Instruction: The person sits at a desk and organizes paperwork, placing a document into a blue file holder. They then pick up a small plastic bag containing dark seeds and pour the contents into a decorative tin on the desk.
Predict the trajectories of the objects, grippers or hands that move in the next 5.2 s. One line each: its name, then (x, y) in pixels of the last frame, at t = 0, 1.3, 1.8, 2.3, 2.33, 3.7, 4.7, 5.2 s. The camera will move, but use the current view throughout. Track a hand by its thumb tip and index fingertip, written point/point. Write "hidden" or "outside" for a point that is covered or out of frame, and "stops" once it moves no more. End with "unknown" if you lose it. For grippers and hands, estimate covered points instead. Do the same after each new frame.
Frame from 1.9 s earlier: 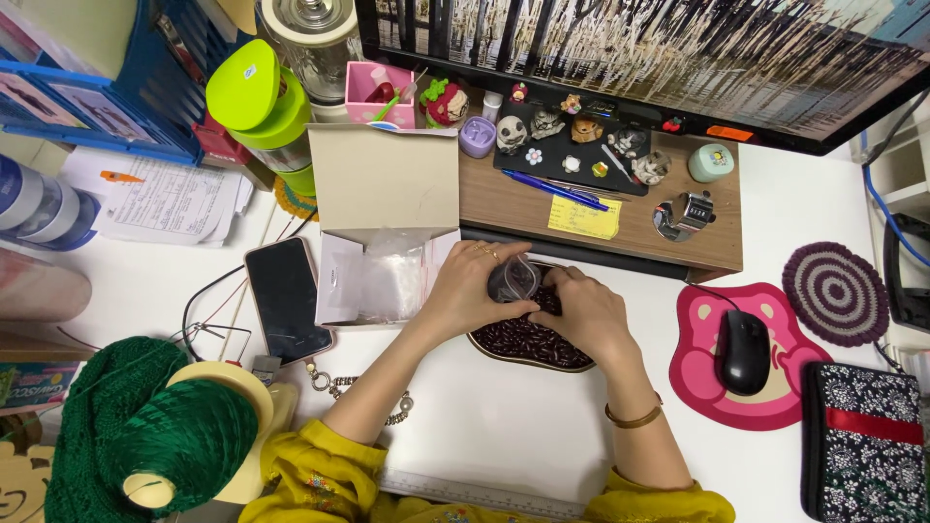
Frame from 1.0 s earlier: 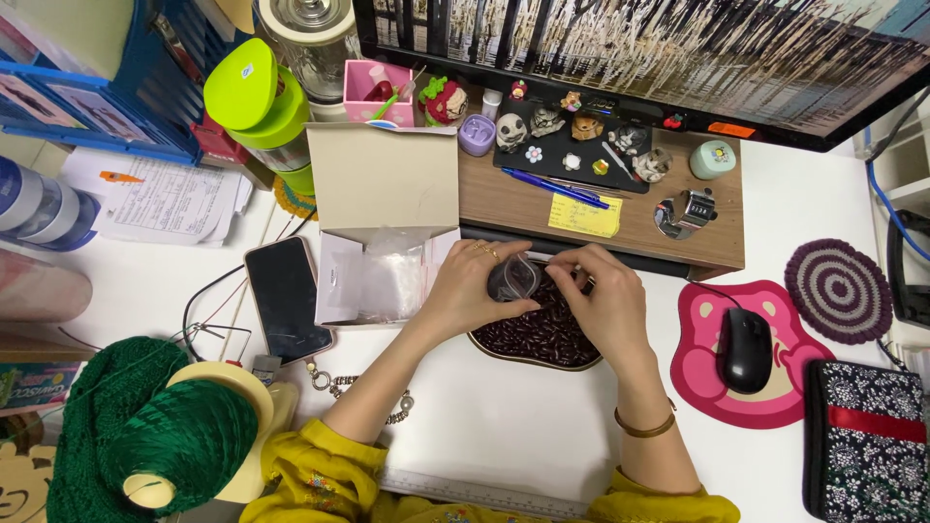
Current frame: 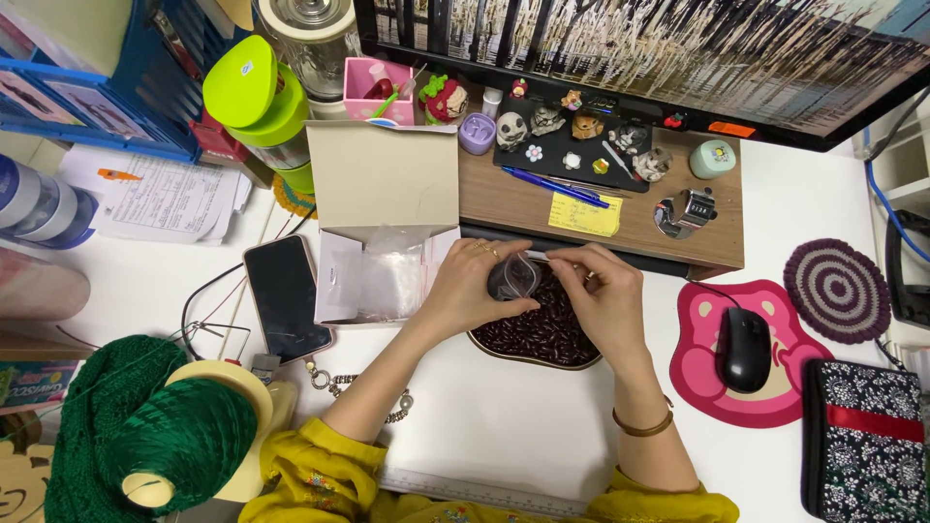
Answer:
right hand: (554, 264)/(549, 258) (544, 291)/(542, 278) (547, 294)/(544, 287) (548, 287)/(547, 270) (547, 296)/(547, 277) (541, 309)/(545, 301) (556, 324)/(558, 319) (550, 321)/(549, 313)

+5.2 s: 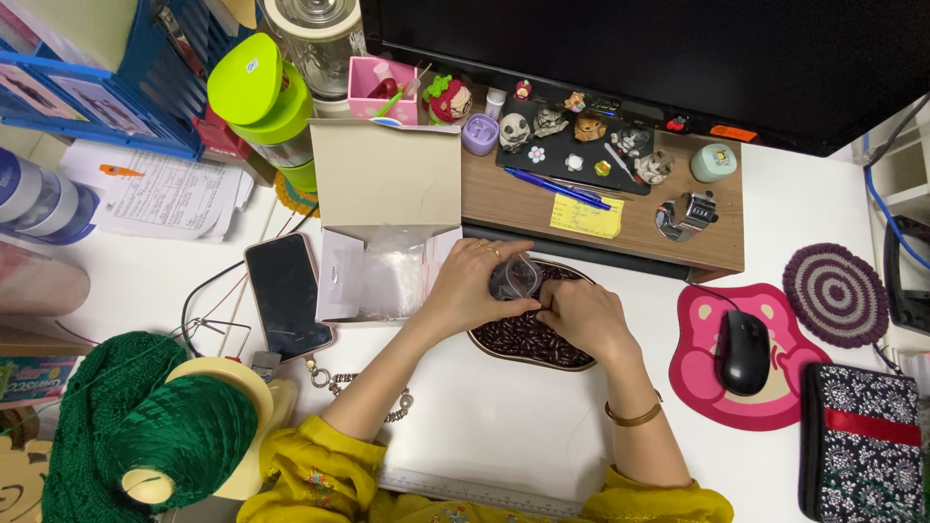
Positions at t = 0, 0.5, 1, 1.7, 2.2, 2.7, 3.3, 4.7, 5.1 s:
right hand: (550, 318)/(549, 310) (556, 271)/(549, 257) (554, 308)/(552, 299) (556, 274)/(553, 264) (551, 303)/(549, 300) (550, 305)/(549, 300) (548, 298)/(546, 284) (544, 310)/(546, 303) (554, 271)/(551, 260)

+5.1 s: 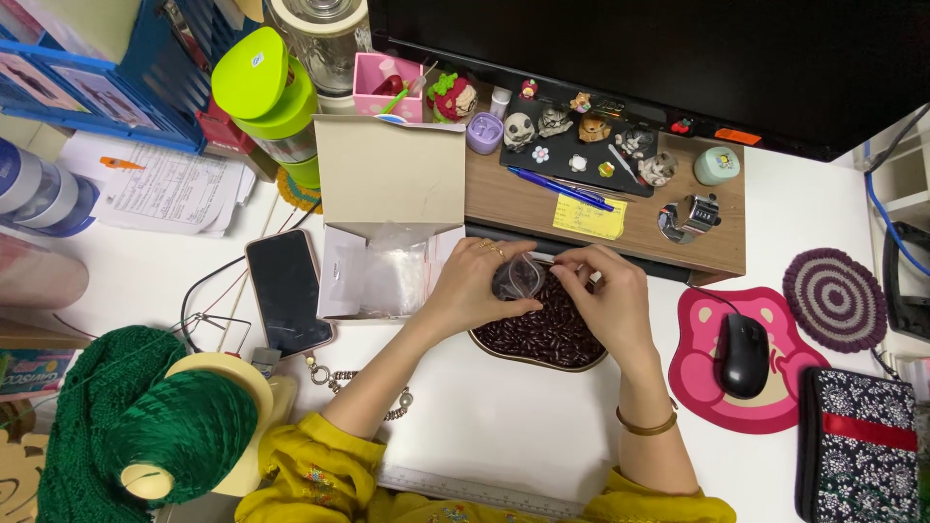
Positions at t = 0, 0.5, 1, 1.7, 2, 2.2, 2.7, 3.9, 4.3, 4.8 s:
small clear zip bag of dark beans: (517, 278) (517, 278) (518, 275) (525, 270) (540, 273) (534, 282) (531, 268) (505, 263) (514, 270) (530, 277)
left hand: (531, 312)/(534, 247) (531, 311)/(534, 247) (533, 304)/(531, 245) (545, 307)/(542, 237) (539, 288)/(533, 235) (531, 276)/(531, 256) (540, 286)/(519, 220) (538, 279)/(520, 227) (538, 290)/(526, 235) (558, 299)/(542, 233)
right hand: (558, 274)/(555, 263) (558, 304)/(560, 292) (556, 315)/(556, 304) (518, 309)/(517, 266) (527, 310)/(510, 278) (530, 299)/(507, 288) (538, 288)/(523, 278) (544, 311)/(546, 293) (559, 292)/(556, 284) (529, 303)/(557, 256)

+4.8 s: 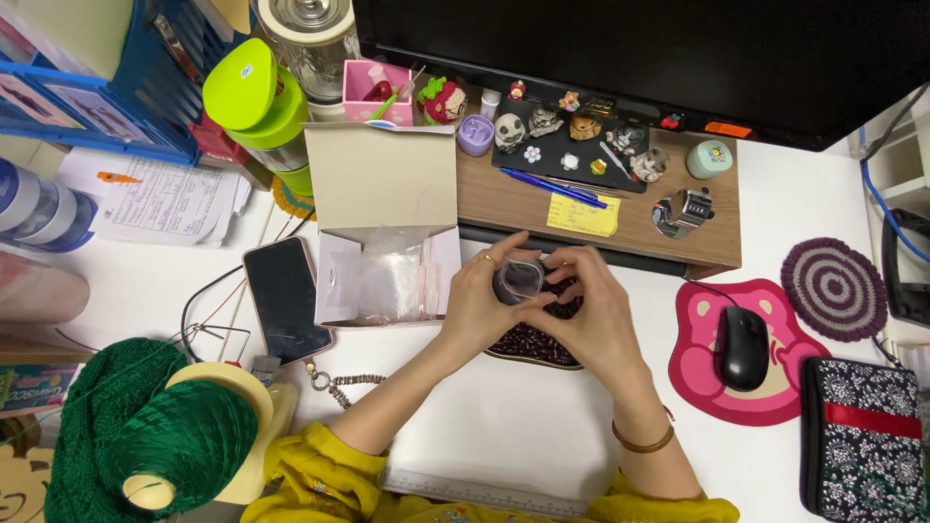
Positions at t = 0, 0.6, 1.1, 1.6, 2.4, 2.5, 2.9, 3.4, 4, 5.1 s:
small clear zip bag of dark beans: (519, 280) (659, 274) (654, 255) stops
small clear zip bag: hidden hidden hidden hidden (494, 267) (500, 271) (491, 265) (511, 250) (492, 264) (518, 276)
left hand: (548, 301)/(529, 237) (518, 265)/(502, 217) (408, 246)/(397, 217) (358, 245)/(362, 244) (451, 253)/(461, 261) (447, 243)/(450, 237) (514, 286)/(502, 276) (515, 286)/(509, 279) (493, 280)/(489, 285) (530, 300)/(538, 236)
right hand: (519, 307)/(545, 259) (671, 275)/(663, 267) (680, 251)/(681, 242) (693, 243)/(709, 224) (507, 277)/(499, 278) (509, 280)/(504, 281) (513, 283)/(512, 289) (518, 288)/(525, 301) (524, 282)/(522, 290) (540, 278)/(520, 278)

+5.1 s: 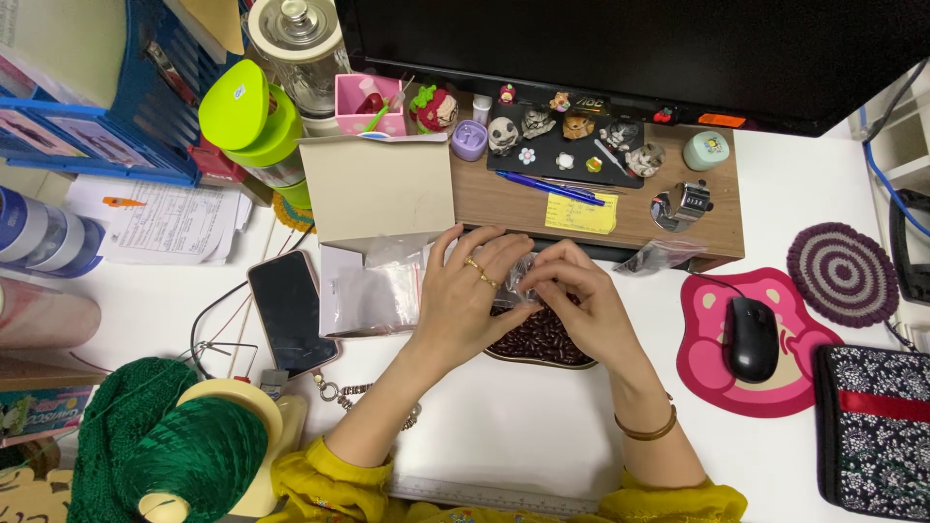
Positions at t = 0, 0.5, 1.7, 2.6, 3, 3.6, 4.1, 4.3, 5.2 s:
left hand: (529, 304)/(532, 241) (523, 287)/(523, 238) (531, 289)/(527, 244) (530, 315)/(518, 256) (533, 322)/(525, 260) (529, 313)/(518, 260) stops
right hand: (538, 282)/(518, 283) (524, 283)/(519, 282) (536, 283)/(516, 273) (552, 311)/(553, 307) (549, 282)/(542, 275) (541, 313)/(543, 306) (542, 280)/(538, 267) (535, 277)/(531, 268) (547, 285)/(548, 278)

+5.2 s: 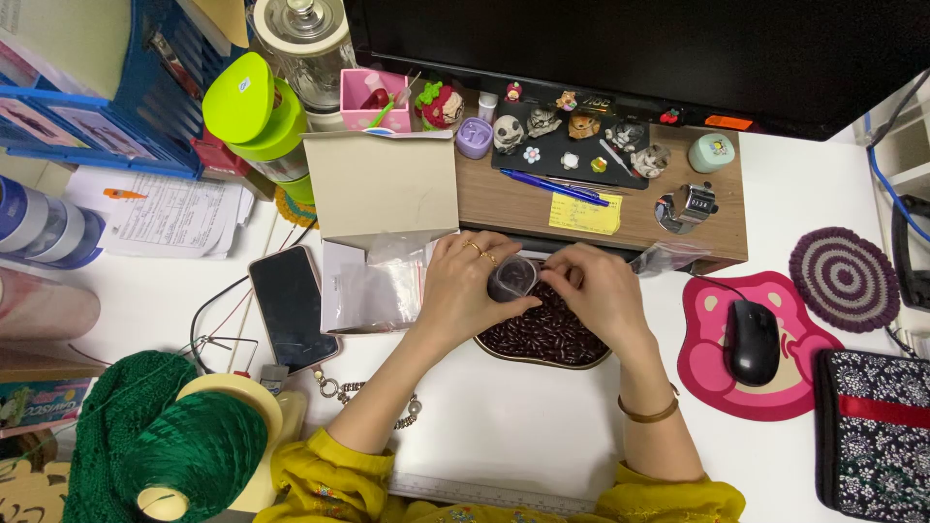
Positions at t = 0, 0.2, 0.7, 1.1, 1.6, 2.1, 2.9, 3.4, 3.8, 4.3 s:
right hand: (550, 278)/(552, 270) (544, 262)/(542, 252) (539, 295)/(542, 283) (537, 302)/(537, 296) (550, 275)/(547, 269) (537, 305)/(541, 300) (544, 313)/(546, 291) (550, 272)/(544, 262) (545, 258)/(544, 253) (525, 305)/(528, 301)

